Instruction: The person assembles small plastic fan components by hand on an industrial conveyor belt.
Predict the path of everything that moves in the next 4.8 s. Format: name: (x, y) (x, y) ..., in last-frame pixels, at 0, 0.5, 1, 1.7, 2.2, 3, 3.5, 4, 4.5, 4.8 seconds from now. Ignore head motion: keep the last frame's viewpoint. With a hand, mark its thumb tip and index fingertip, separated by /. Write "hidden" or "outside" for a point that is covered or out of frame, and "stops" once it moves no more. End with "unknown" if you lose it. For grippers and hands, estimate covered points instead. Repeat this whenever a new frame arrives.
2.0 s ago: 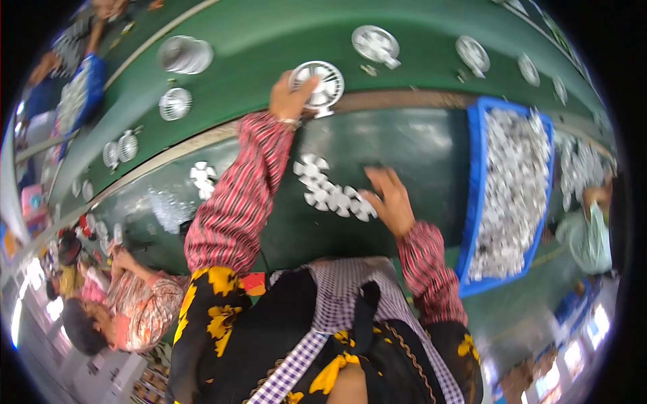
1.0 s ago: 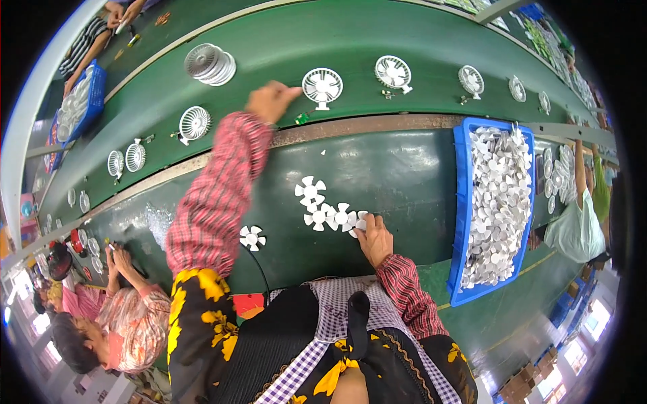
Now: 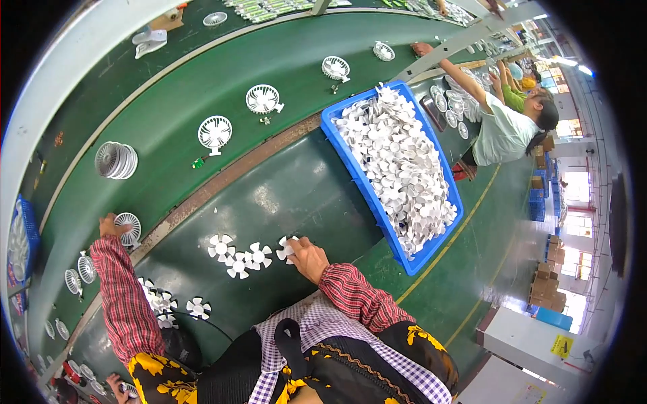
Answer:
white round fan housing: (126, 228) (243, 272) (271, 325) (257, 306) (187, 178) (223, 130) stops
white round fan housing: (87, 268) (87, 268) (87, 268) (87, 268) (87, 268) (101, 238) (124, 238) (183, 287) (240, 346) (249, 342)
white plastic fan blade: (288, 249) (273, 273) (267, 325) (255, 302) (188, 178) (224, 131) stops
white plastic fan blade: (259, 256) (259, 256) (259, 256) (259, 256) (259, 256) (256, 266) (263, 265) (236, 261) (231, 307) (237, 306)
left hand: (125, 231)/(112, 219) (218, 237)/(231, 225) (256, 270)/(245, 252) (252, 273)/(237, 260) (198, 168)/(189, 162) (120, 233)/(99, 231) (136, 229)/(124, 243) (178, 234)/(195, 226) (232, 276)/(225, 257) (237, 276)/(224, 259)
right hand: (291, 257)/(288, 243) (278, 253)/(273, 236) (267, 279)/(259, 266) (255, 280)/(253, 255) (250, 236)/(250, 214) (270, 268)/(260, 258) (274, 268)/(266, 256) (252, 255)/(244, 239) (246, 281)/(233, 271) (249, 283)/(242, 248)

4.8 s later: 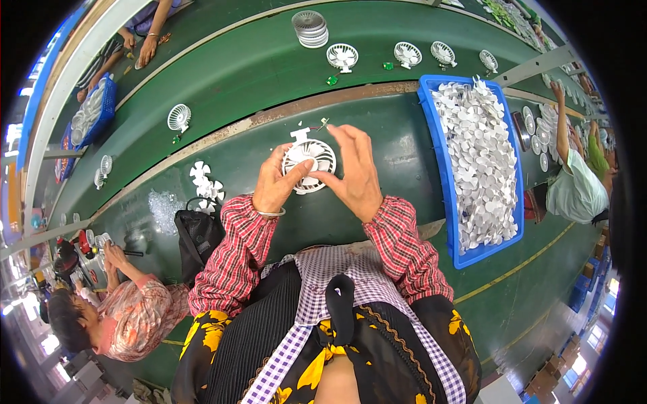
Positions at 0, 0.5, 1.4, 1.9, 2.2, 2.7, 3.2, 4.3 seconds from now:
white round fan housing: (309, 166) (312, 164) (272, 67) (282, 66) stops
white round fan housing: (179, 117) (179, 117) (179, 117) (204, 93) (223, 87) (265, 120) (291, 151) (279, 145)
white plastic fan blade: (305, 163) (309, 162) (273, 69) (282, 66) stops
white plastic fan blade: hidden hidden (298, 181) (307, 190) (311, 191) (304, 139) (295, 151) (285, 160)
left hand: (310, 163)/(304, 149) (314, 168)/(304, 151) (276, 72)/(267, 76) (210, 114)/(188, 110) (232, 104)/(219, 109) (278, 126)/(294, 130) (306, 155)/(302, 143) (286, 160)/(280, 153)
right hand: (318, 173)/(330, 133) (311, 178)/(317, 156) (311, 192)/(304, 180) (313, 202)/(307, 192) (319, 200)/(312, 191) (312, 155)/(311, 133) (310, 167)/(307, 147) (287, 169)/(297, 156)

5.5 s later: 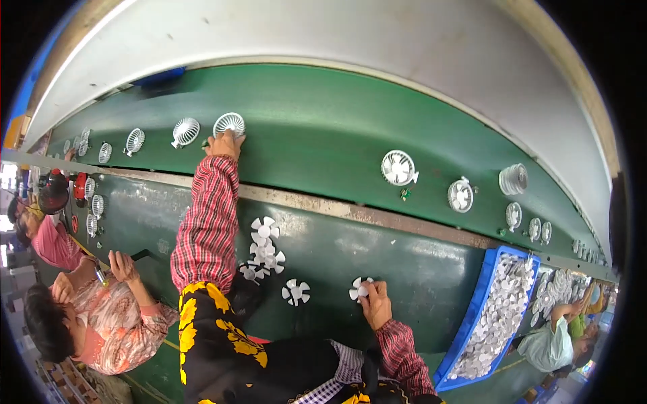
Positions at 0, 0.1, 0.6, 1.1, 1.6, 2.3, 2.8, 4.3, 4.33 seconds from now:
white round fan housing: (228, 126) (241, 134) (281, 155) (399, 319) (404, 335) (384, 336) (374, 219) (400, 149) (400, 149)
white round fan housing: (186, 131) (186, 131) (186, 131) (186, 131) (186, 131) (186, 131) (186, 131) (282, 143) (303, 155)
white plastic fan blade: (361, 290) (360, 287) (365, 286) (381, 288) (382, 303) (373, 319) (368, 214) (399, 150) (399, 150)
white plastic fan blade: (295, 292) (295, 292) (295, 292) (295, 292) (295, 292) (295, 292) hidden (366, 292) (373, 290)
left hand: (234, 142)/(225, 134) (241, 133)/(230, 121) (280, 148)/(265, 147) (373, 277)/(373, 269) (378, 306)/(378, 287) (380, 330)/(375, 312) (372, 212)/(364, 203) (268, 126)/(278, 129) (273, 134)/(292, 133)
right hand: (362, 297)/(362, 285) (362, 296)/(363, 283) (364, 294)/(369, 281) (389, 306)/(399, 293) (377, 323)/(395, 311) (375, 334)/(384, 317) (379, 281)/(384, 268) (367, 298)/(373, 286) (372, 298)/(378, 285)

